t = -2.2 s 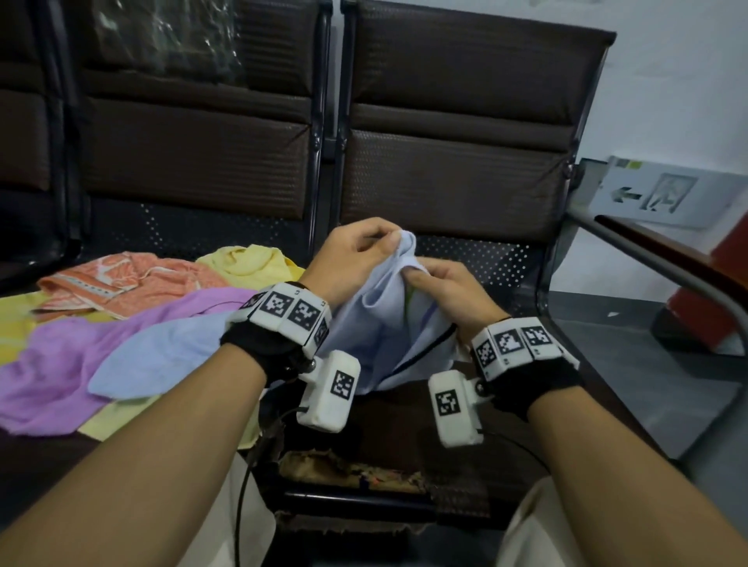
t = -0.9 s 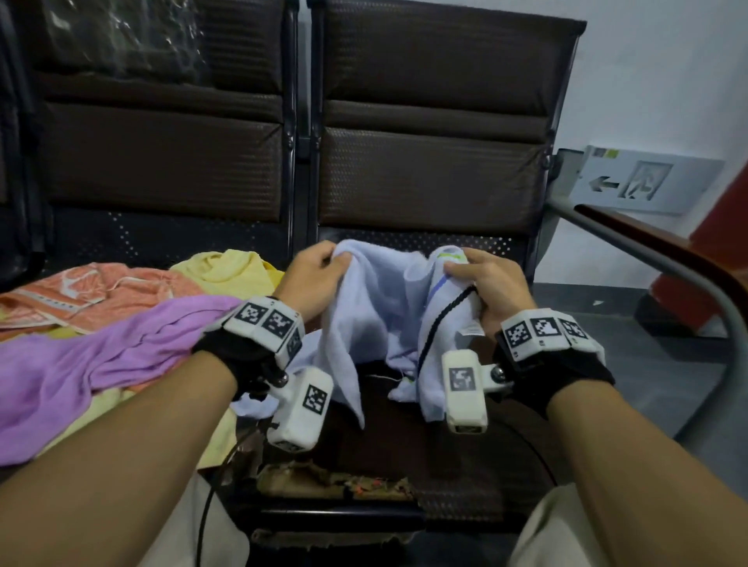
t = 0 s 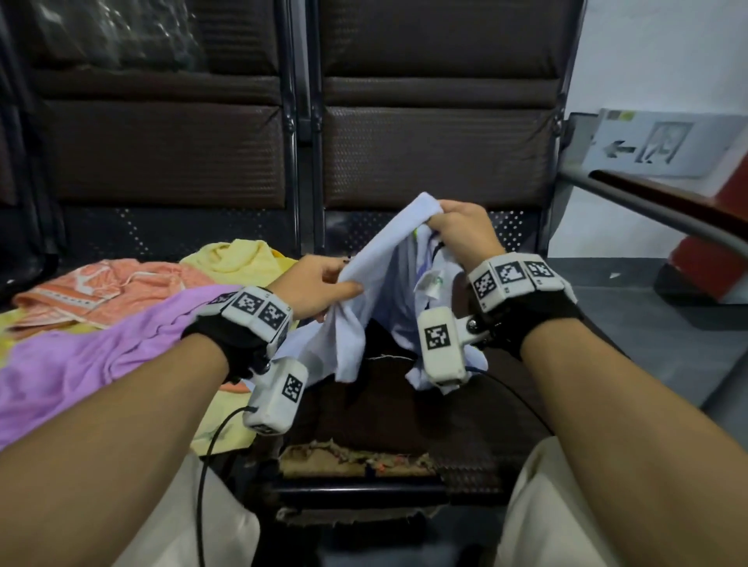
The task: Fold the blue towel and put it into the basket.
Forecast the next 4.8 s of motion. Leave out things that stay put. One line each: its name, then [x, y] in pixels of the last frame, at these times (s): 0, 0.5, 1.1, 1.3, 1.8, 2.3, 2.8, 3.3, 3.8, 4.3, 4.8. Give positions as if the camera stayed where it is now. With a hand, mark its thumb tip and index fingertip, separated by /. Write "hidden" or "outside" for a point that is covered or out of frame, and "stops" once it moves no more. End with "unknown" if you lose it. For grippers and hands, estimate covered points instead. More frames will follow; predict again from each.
light blue striped towel: [380, 286] [359, 313] [344, 310] [353, 302] [366, 305] [362, 321] [353, 332] [356, 316] [354, 323] stops
left hand: [362, 285]/[353, 292] [323, 262]/[321, 280] [362, 265]/[358, 262] [352, 267]/[341, 270] [325, 231]/[330, 232] [323, 260]/[327, 260] [351, 251]/[366, 270] [302, 242]/[318, 253] [246, 244]/[256, 253] [240, 246]/[247, 245] [241, 251]/[250, 251]
right hand: [434, 232]/[418, 229] [400, 277]/[394, 264] [361, 289]/[352, 288] [387, 251]/[383, 251] [402, 252]/[393, 226] [365, 284]/[372, 290] [355, 264]/[359, 271] [370, 297]/[414, 309] [453, 325]/[450, 293] [448, 325]/[464, 320] [466, 319]/[473, 315]

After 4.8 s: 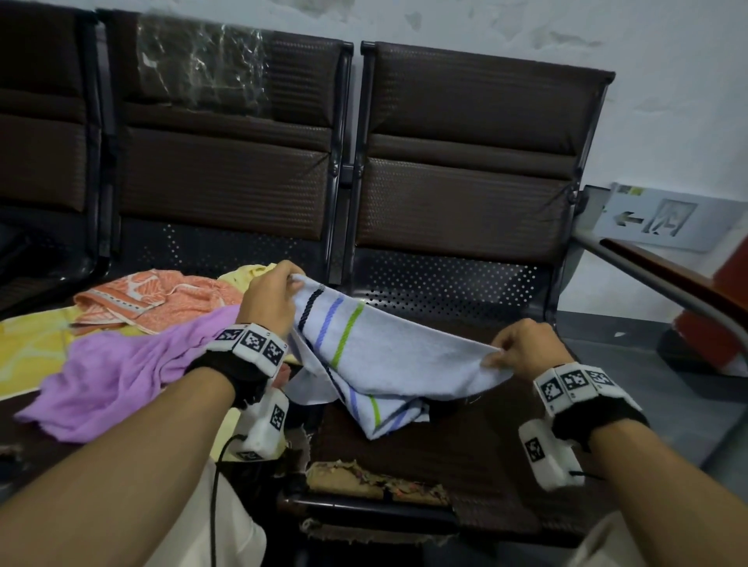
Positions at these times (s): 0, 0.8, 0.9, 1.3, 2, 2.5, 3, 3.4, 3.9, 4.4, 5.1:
light blue striped towel: [383, 357] [433, 337] [418, 341] [405, 360] [395, 404] [395, 406] [388, 405] [388, 401] [370, 393] [395, 375] [427, 294]
left hand: [293, 281]/[302, 282] [308, 175]/[320, 169] [279, 168]/[289, 167] [309, 243]/[316, 244] [353, 288]/[366, 289] [385, 316]/[391, 311] [394, 323]/[400, 328] [371, 323]/[388, 316] [351, 297]/[366, 292] [352, 267]/[366, 263] [380, 155]/[390, 155]
right hand: [483, 363]/[490, 360] [538, 171]/[537, 181] [562, 179]/[558, 189] [534, 258]/[536, 283] [436, 340]/[419, 338] [422, 340]/[423, 341] [395, 337]/[408, 335] [412, 363]/[426, 369] [424, 343]/[421, 334] [456, 298]/[467, 295] [488, 166]/[491, 169]

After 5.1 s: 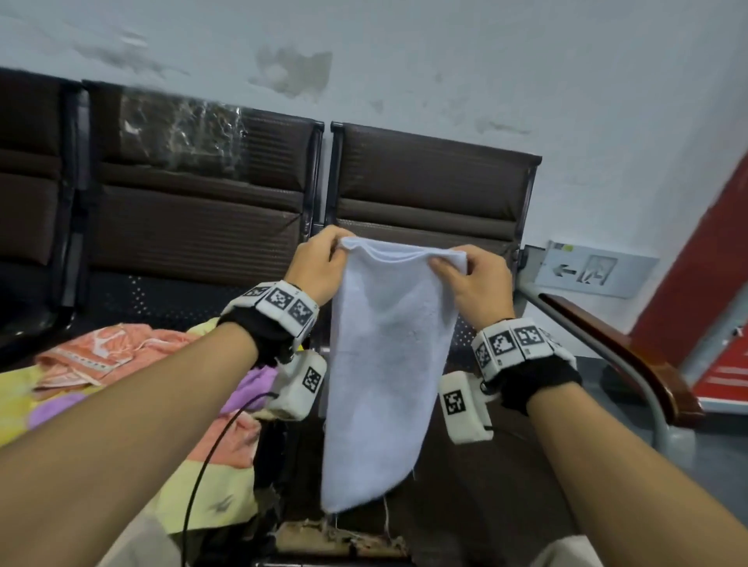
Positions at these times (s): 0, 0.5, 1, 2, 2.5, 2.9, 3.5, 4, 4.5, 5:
light blue striped towel: [386, 362] [399, 460] [386, 458] [386, 463] [382, 434] [380, 428] [596, 479] outside outside outside
left hand: [345, 244]/[354, 242] [341, 373]/[353, 358] [341, 400]/[345, 392] [341, 462]/[336, 465] [345, 428]/[345, 410] [343, 449]/[358, 399] [485, 410]/[475, 398] outside outside outside
right hand: [433, 258]/[436, 258] [436, 404]/[441, 406] [418, 408]/[420, 405] [417, 452]/[411, 456] [412, 426]/[426, 428] [388, 401]/[398, 410] [569, 374]/[577, 372] outside outside outside

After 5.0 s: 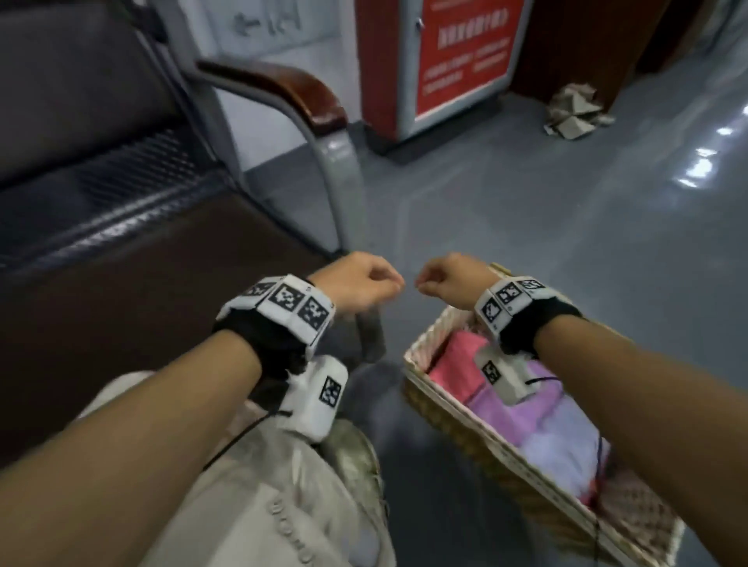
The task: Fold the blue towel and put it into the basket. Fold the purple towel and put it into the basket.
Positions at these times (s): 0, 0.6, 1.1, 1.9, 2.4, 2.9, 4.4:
left hand: [397, 286]/[402, 287] outside outside outside outside outside outside
right hand: [420, 288]/[415, 286] outside outside outside [28, 386]/[40, 379] outside outside

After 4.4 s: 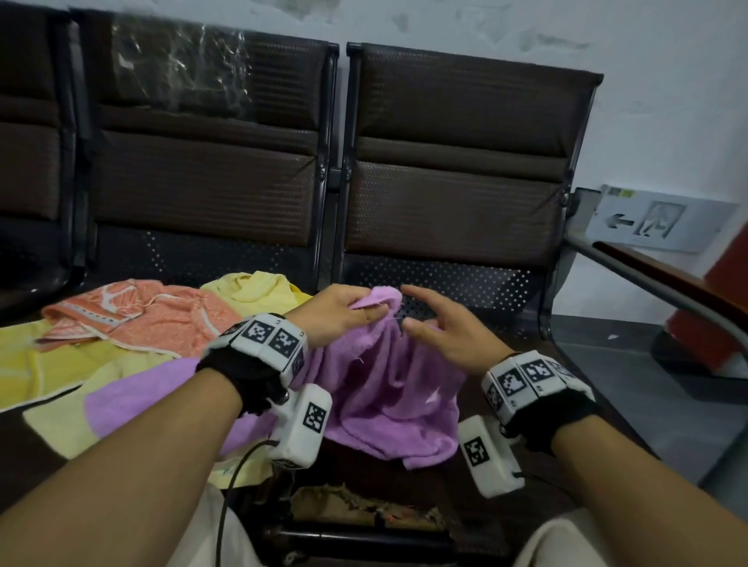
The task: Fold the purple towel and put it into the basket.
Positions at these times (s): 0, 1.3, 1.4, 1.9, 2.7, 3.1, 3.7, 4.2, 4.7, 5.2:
purple towel: [368, 380] [375, 346] [377, 341] [383, 343] [374, 352] [370, 365] [364, 369] [370, 371] [378, 379] [379, 375]
left hand: [384, 308]/[384, 316] [370, 279]/[368, 293] [362, 289]/[364, 295] [335, 303]/[340, 323] [355, 295]/[345, 306] [345, 277]/[342, 292] [348, 309]/[354, 304] [361, 310]/[364, 305] stops
right hand: [403, 324]/[398, 290] [398, 280]/[397, 299] [413, 263]/[413, 286] [456, 267]/[450, 276] [421, 282]/[412, 295] [404, 326]/[392, 305] [371, 314]/[366, 313] [370, 316]/[369, 316] [364, 324]/[362, 328] [367, 315]/[368, 322]

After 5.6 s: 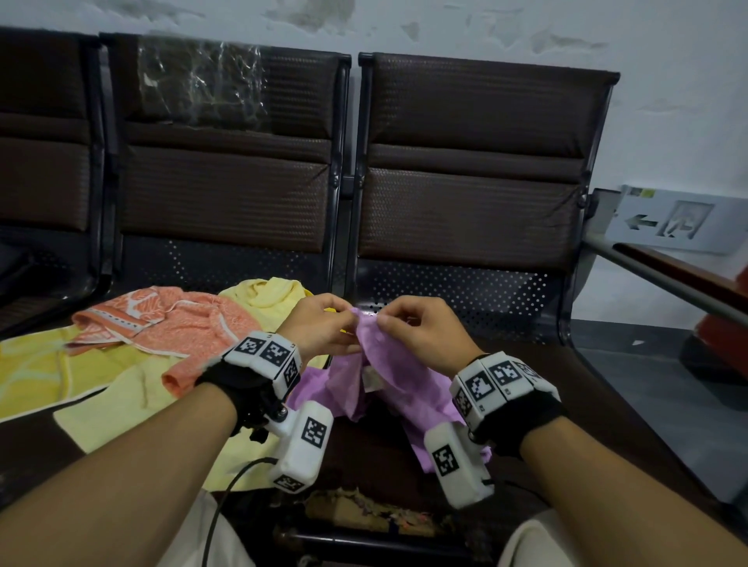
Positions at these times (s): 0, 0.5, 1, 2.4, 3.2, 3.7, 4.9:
purple towel: [389, 374] [396, 382] [383, 362] [390, 363] [416, 395] [405, 424] [407, 460]
left hand: [362, 317]/[360, 315] [379, 311]/[383, 328] [326, 274]/[337, 290] [314, 221]/[325, 232] [292, 222]/[298, 229] [356, 276]/[361, 288] [402, 321]/[407, 324]
right hand: [379, 318]/[376, 323] [384, 314]/[382, 318] [389, 344]/[418, 348] [466, 319]/[470, 332] [562, 266]/[554, 265] [459, 295]/[458, 291] [400, 328]/[402, 338]

